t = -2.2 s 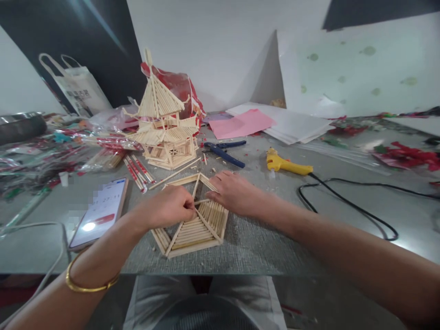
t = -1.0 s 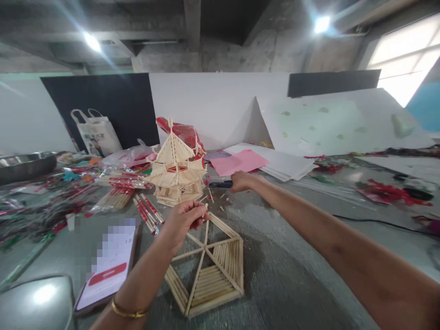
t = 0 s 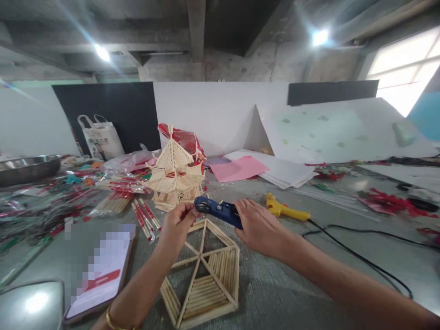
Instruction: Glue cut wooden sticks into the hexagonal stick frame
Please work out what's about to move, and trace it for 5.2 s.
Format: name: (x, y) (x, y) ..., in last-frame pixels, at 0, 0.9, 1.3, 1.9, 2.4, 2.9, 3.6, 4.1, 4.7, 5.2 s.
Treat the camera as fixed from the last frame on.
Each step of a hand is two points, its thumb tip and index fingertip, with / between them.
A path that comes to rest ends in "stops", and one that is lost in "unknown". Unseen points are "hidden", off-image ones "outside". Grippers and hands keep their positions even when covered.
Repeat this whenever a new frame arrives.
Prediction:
blue-handled cutters: (221, 210) (220, 212) (219, 213) (219, 213) (236, 193) (222, 202) (225, 205) stops
tiny cut wooden stick: (194, 205) (192, 204) (192, 204) (192, 204) (195, 201) (209, 249) (207, 270) hidden hidden hidden
left hand: (201, 209)/(199, 214) (196, 208)/(194, 207) (196, 209)/(194, 209) (195, 209)/(194, 209) (193, 206)/(194, 202) (210, 251)/(208, 253) (204, 270)/(205, 272) (204, 269)/(206, 275) stops
right hand: (239, 223)/(235, 215) (237, 226)/(236, 222) (235, 228)/(236, 223) (227, 225)/(234, 222) (239, 206)/(245, 211) (215, 211)/(227, 205) (217, 210)/(227, 201) stops

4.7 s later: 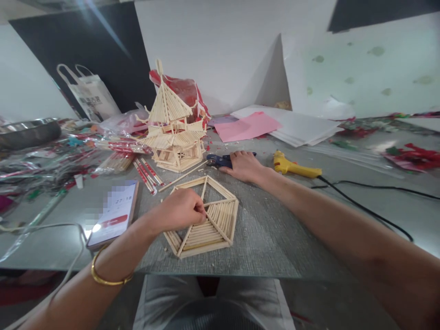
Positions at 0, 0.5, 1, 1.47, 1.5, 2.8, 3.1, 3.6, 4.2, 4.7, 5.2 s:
yellow hot glue gun: (291, 167) (291, 167) (291, 167) (286, 160) (285, 157) (248, 193) (249, 193) (250, 194) (252, 178) (240, 199) (239, 200)
tiny cut wooden stick: hidden hidden (211, 201) (207, 170) (207, 172) (203, 166) (203, 166) (203, 167) (196, 162) (190, 162) (197, 163)
left hand: (202, 217)/(204, 223) (201, 217)/(204, 223) (209, 201)/(206, 205) (213, 173)/(207, 180) (212, 173)/(206, 180) (203, 172)/(203, 172) (203, 172)/(203, 172) (203, 172)/(204, 173) (198, 165)/(197, 167) (191, 163)/(189, 164) (196, 162)/(197, 168)
right hand: (220, 169)/(231, 160) (220, 167)/(230, 158) (268, 148)/(266, 139) (291, 167)/(290, 165) (290, 163)/(289, 160) (246, 191)/(251, 195) (246, 192)/(254, 196) (248, 191)/(256, 197) (254, 176)/(255, 179) (239, 196)/(244, 197) (235, 198)/(243, 199)

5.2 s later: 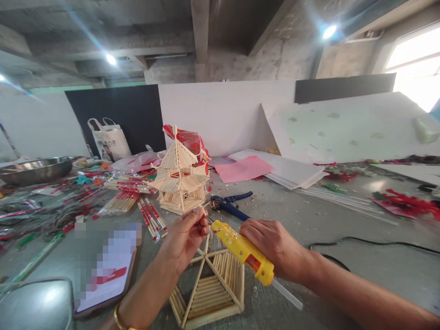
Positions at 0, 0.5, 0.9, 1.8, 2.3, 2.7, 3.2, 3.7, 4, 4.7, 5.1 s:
yellow hot glue gun: (243, 250) (243, 250) (244, 251) (245, 253) (246, 254) (250, 242) (270, 200) (270, 203) stops
tiny cut wooden stick: (203, 210) (204, 211) (205, 212) (206, 212) (205, 212) (207, 215) (213, 250) (212, 268) hidden hidden hidden
left hand: (203, 210)/(203, 215) (204, 211)/(202, 215) (201, 210)/(200, 214) (202, 211)/(201, 213) (203, 211)/(202, 213) (205, 215)/(205, 218) (211, 253)/(210, 255) (204, 270)/(210, 277) (206, 268)/(211, 276) (204, 268)/(206, 276) (204, 266)/(203, 276)
right hand: (240, 248)/(248, 250) (241, 248)/(249, 250) (243, 245)/(250, 250) (243, 247)/(251, 253) (244, 247)/(252, 253) (250, 235)/(254, 238) (268, 204)/(274, 203) (264, 209)/(272, 206) stops

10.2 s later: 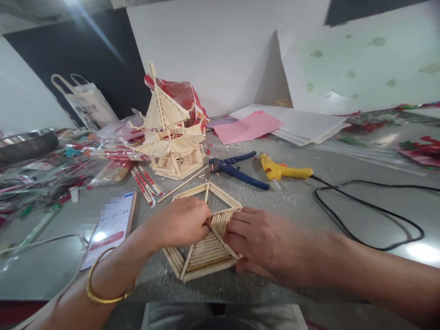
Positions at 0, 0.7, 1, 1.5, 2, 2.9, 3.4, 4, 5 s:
left hand: (204, 224)/(202, 233) (206, 225)/(202, 235) (203, 222)/(203, 230) (201, 231)/(209, 239) (204, 231)/(210, 239) (189, 184)/(187, 182) (171, 176)/(171, 174) (153, 177)/(151, 170) (161, 178)/(159, 169)

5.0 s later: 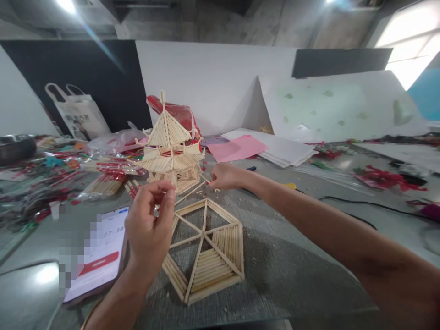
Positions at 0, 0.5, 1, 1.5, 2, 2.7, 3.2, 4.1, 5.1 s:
short wooden stick: (206, 180) (217, 207) (222, 207) hidden hidden hidden (211, 240) (212, 242) (214, 234)
left hand: (172, 193)/(170, 184) (201, 211)/(205, 210) (203, 209)/(204, 212) (187, 199)/(186, 196) (191, 202)/(191, 201) (200, 215)/(202, 218) (207, 238)/(208, 245) (207, 243)/(209, 249) (206, 242)/(209, 246)
right hand: (214, 188)/(216, 189) (227, 221)/(229, 222) (216, 214)/(205, 208) (222, 232)/(225, 235) (223, 240)/(222, 245) (225, 241)/(223, 248) (224, 240)/(224, 248) (224, 240)/(225, 247) (227, 239)/(230, 242)

